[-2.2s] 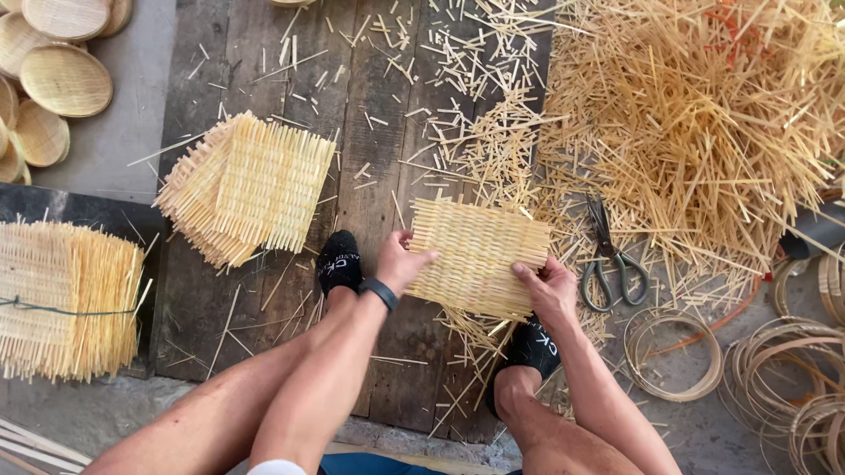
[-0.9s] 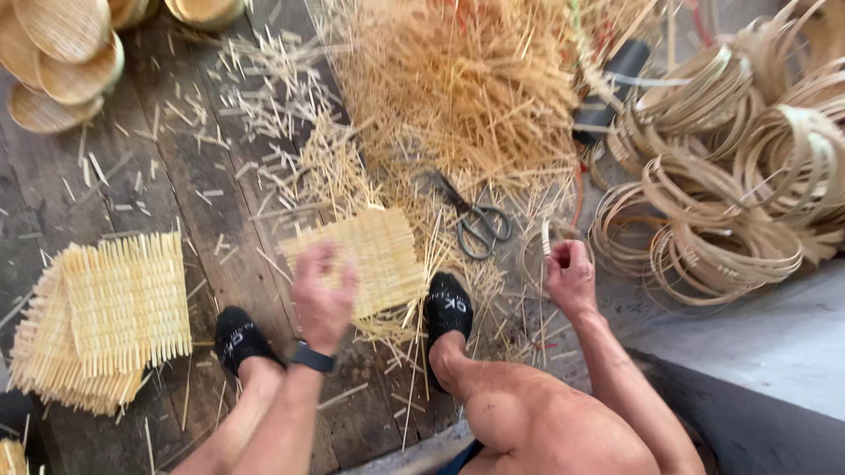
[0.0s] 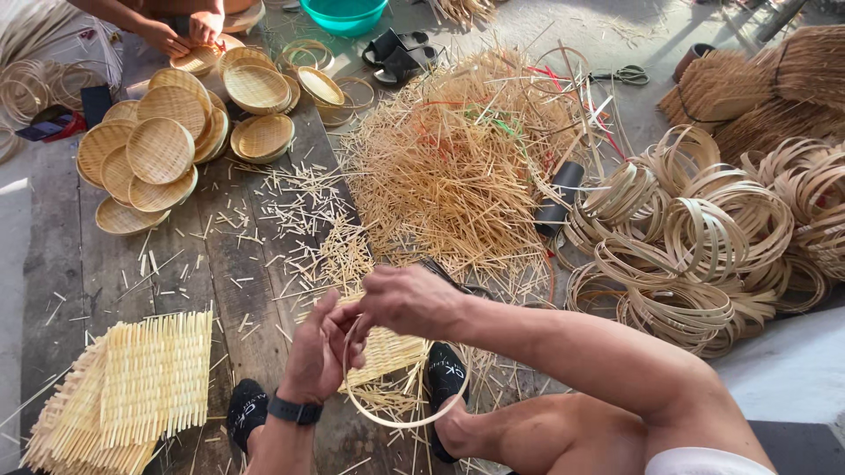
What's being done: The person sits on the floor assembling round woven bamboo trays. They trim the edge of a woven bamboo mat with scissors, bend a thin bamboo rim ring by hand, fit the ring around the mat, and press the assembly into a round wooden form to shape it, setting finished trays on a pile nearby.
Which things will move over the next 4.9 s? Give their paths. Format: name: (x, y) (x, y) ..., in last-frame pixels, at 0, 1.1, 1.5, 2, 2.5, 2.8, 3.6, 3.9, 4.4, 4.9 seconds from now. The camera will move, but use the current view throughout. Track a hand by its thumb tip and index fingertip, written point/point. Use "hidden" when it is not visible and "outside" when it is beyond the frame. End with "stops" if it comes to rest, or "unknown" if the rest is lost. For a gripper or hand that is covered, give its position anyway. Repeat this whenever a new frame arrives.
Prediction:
woven bamboo mat: (380, 343) (380, 343) (380, 343) (380, 343) (380, 343) (380, 343) (380, 343) (380, 343) (380, 343) (364, 334)
thin bamboo rim ring: (405, 367) (350, 335) (347, 325) (353, 321) (357, 326) (364, 336) stops
left hand: (329, 290)/(364, 311) (311, 287)/(324, 302) (315, 288)/(314, 309) (296, 305)/(311, 320) (312, 307)/(327, 319) (321, 307)/(322, 327) (326, 341)/(322, 338) stops
right hand: (365, 318)/(372, 311) (380, 268)/(380, 293) (378, 275)/(379, 299) (396, 272)/(379, 290) (394, 277)/(391, 299) (392, 286)/(412, 304) (397, 318)/(399, 310) stops

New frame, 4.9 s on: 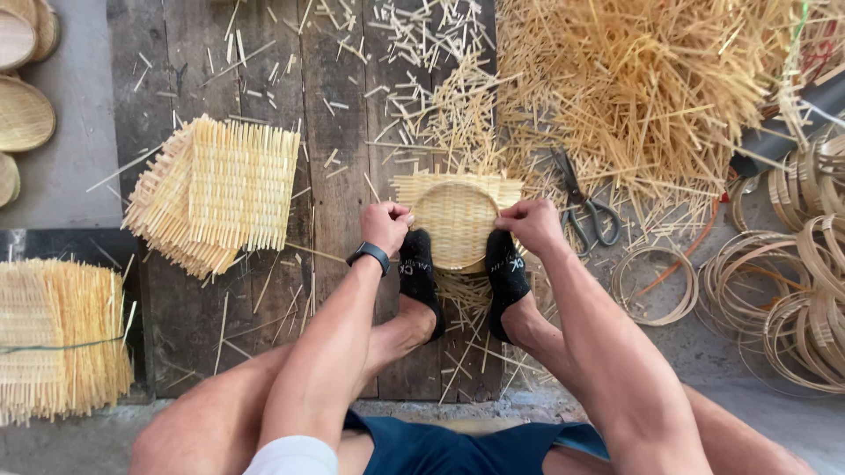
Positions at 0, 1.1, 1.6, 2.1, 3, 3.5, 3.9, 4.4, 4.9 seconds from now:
woven bamboo mat: (457, 223) (456, 210) (484, 197) (473, 223) (467, 210) stops
thin bamboo rim ring: (456, 226) (461, 231) (469, 193) (444, 227) (455, 224) stops
round wooden form with handle: hidden hidden (473, 198) (447, 227) (459, 224) stops
dark metal scissors: (578, 201) (578, 201) (578, 201) (577, 204) (539, 229) (523, 236) (529, 223) (531, 220) (528, 214)
left hand: (411, 215)/(407, 211) (455, 184)/(453, 192) (462, 215)/(459, 194) (474, 245)/(443, 201) (481, 253)/(453, 195) (487, 251)/(453, 197) (485, 253)/(458, 199) (475, 254)/(463, 197) (475, 248)/(442, 198)
right hand: (497, 222)/(502, 214) (469, 188)/(466, 190) (646, 218)/(651, 218) (570, 245)/(598, 216) (519, 242)/(521, 264) (527, 260)/(558, 242) (533, 241)/(558, 225) (544, 232)/(558, 220) (538, 233)/(559, 211)

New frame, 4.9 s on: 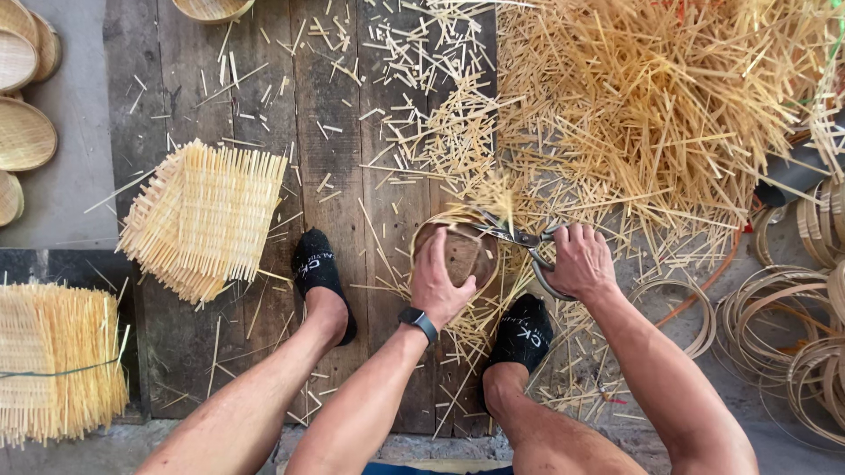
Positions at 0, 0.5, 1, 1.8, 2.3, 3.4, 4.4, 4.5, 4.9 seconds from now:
thin bamboo rim ring: (456, 256) (460, 258) (457, 257) (455, 257) (454, 254) (453, 256) (462, 271) (463, 273) (468, 278)
round wooden form with handle: (458, 257) (463, 260) (459, 259) (459, 260) (456, 255) (457, 256) (462, 273) (463, 276) (467, 278)
dark metal scissors: (531, 241) (521, 239) (522, 244) (521, 242) (521, 245) (515, 240) (582, 226) stops
left hand: (473, 278)/(438, 226) (463, 288)/(461, 228) (446, 285)/(469, 235) (455, 292)/(468, 234) (473, 283)/(446, 223) (464, 284)/(464, 226) (449, 227)/(437, 222) (455, 232)/(447, 228) (461, 234)/(454, 228)
right hand: (541, 261)/(564, 239) (532, 262)/(558, 236) (543, 255)/(551, 233) (544, 253)/(549, 236) (541, 259)/(551, 243) (531, 267)/(553, 237) (538, 264)/(542, 251) (509, 266)/(508, 260) (501, 264)/(503, 265)

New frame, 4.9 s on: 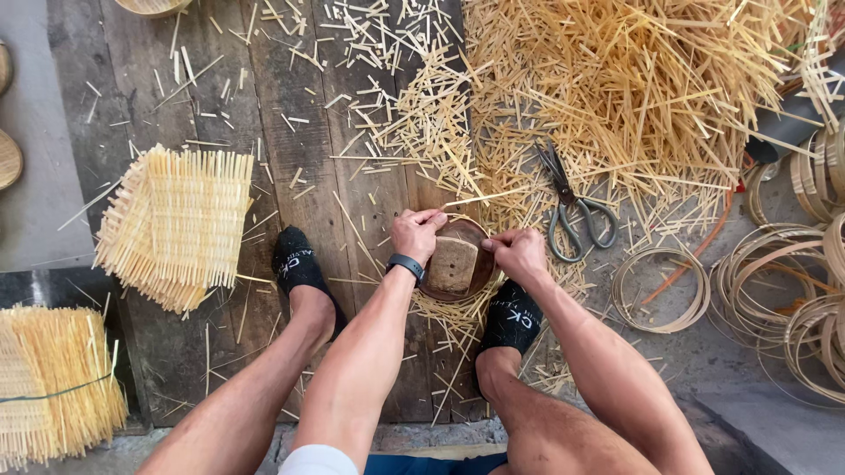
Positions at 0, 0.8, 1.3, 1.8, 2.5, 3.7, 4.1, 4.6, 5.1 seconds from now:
woven bamboo mat: hidden hidden hidden (435, 236) (405, 240) outside stops
thin bamboo rim ring: (456, 260) (447, 254) (448, 245) (435, 236) (405, 240) outside stops
round wooden form with handle: (454, 260) (448, 249) (451, 242) (463, 239) (503, 237) (435, 235) (435, 236) hidden hidden
woven bamboo mat: (198, 216) (198, 216) (198, 216) (198, 216) (198, 216) (198, 216) (167, 159) (436, 242) (437, 245)
left hand: (445, 215)/(438, 210) (412, 247)/(411, 239) (431, 267)/(436, 262) (435, 259)/(420, 242) (377, 204)/(385, 221) (298, 201)/(263, 175) (202, 200)/(184, 166) (417, 275)/(393, 238) (393, 252)/(387, 240)
right hand: (487, 243)/(490, 244) (489, 247)/(488, 249) (479, 267)/(477, 273) (466, 265)/(493, 226) (534, 242)/(517, 229) (467, 244)/(461, 247) (490, 232)/(484, 235) (475, 236)/(477, 221) (484, 241)/(488, 229)

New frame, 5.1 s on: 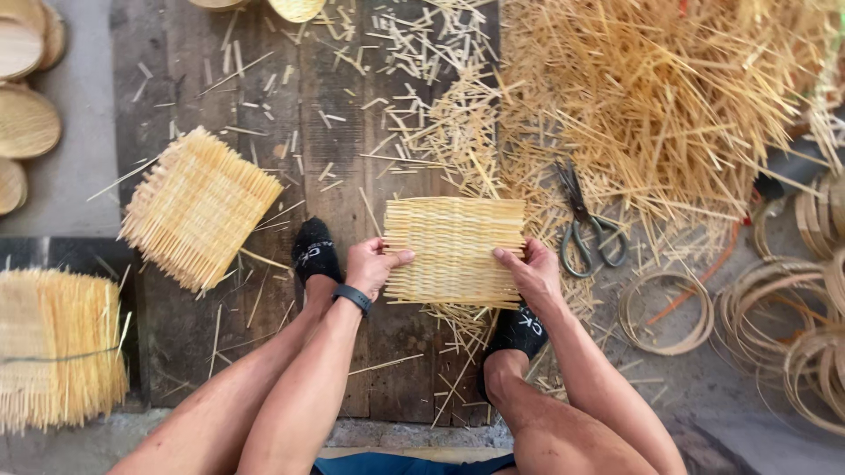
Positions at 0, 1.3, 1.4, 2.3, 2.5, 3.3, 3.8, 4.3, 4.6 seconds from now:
thin bamboo rim ring: (667, 313) (683, 283) (641, 305) (507, 288) (517, 280) (479, 352) (470, 313) (459, 232) (455, 241)
left hand: (409, 255)/(404, 243) (405, 237)/(383, 215) (470, 255)/(466, 237) (431, 207)/(462, 220) (433, 188)/(460, 208) (408, 221)/(428, 266) (402, 211)/(392, 250) (401, 203)/(413, 203) (415, 230)/(407, 232)
right hand: (499, 251)/(504, 241) (675, 300)/(660, 307) (739, 301)/(715, 312) (570, 302)/(593, 272) (523, 350)/(516, 333) (464, 264)/(494, 233) (525, 223)/(508, 256) (514, 229)/(519, 219) (497, 235)/(505, 216)

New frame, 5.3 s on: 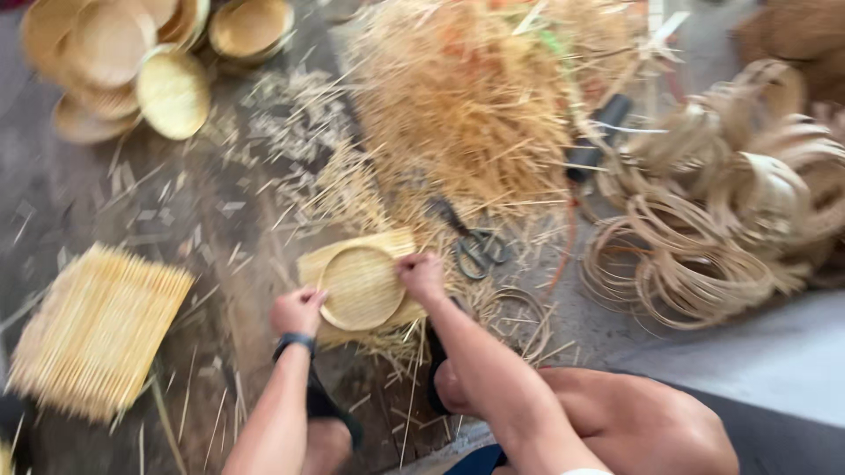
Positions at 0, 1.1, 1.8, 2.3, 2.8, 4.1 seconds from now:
dark metal scissors: (469, 237) (469, 237) (469, 237) (469, 237) (469, 237) (446, 262)
woven bamboo mat: (362, 285) (363, 276) (365, 261) (356, 269) (377, 265) (370, 258)
thin bamboo rim ring: (362, 286) (364, 290) (374, 288) (370, 285) (370, 277) (379, 275)
left hand: (326, 291)/(314, 289) (332, 295)/(322, 285) (356, 246)/(354, 248) (355, 244)/(356, 244) (364, 320)/(368, 305) (396, 297)/(367, 250)
right hand: (397, 264)/(395, 258) (395, 273)/(396, 253) (361, 331)/(355, 276) (375, 233)/(371, 237) (494, 257)/(497, 252) (464, 264)/(472, 256)

